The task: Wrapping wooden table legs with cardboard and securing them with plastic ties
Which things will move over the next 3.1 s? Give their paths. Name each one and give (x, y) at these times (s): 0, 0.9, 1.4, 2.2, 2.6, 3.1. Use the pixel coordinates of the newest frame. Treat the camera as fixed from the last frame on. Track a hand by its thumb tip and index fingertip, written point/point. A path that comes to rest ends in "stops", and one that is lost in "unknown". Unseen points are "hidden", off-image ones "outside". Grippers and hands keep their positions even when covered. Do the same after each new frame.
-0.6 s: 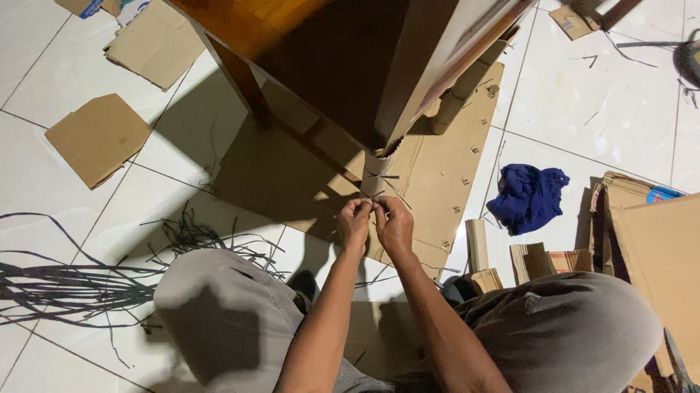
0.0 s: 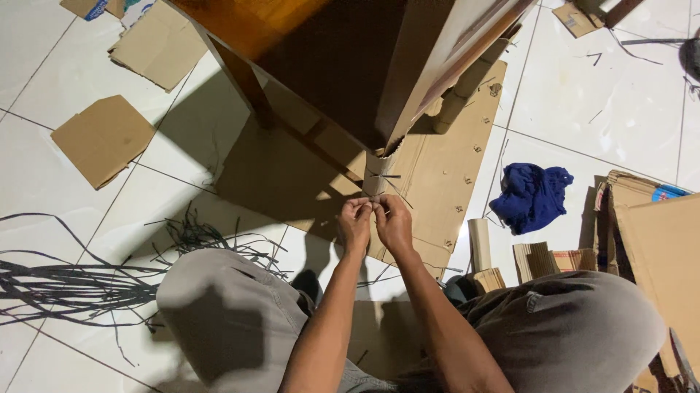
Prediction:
black plastic tie: (373, 200) (373, 200) (376, 199) (375, 205) (374, 206) (373, 217)
right hand: (374, 206)/(374, 201) (378, 207)/(375, 203) (384, 204)/(388, 200) (379, 212)/(377, 212) (378, 215)/(375, 217) (377, 230)/(376, 232)

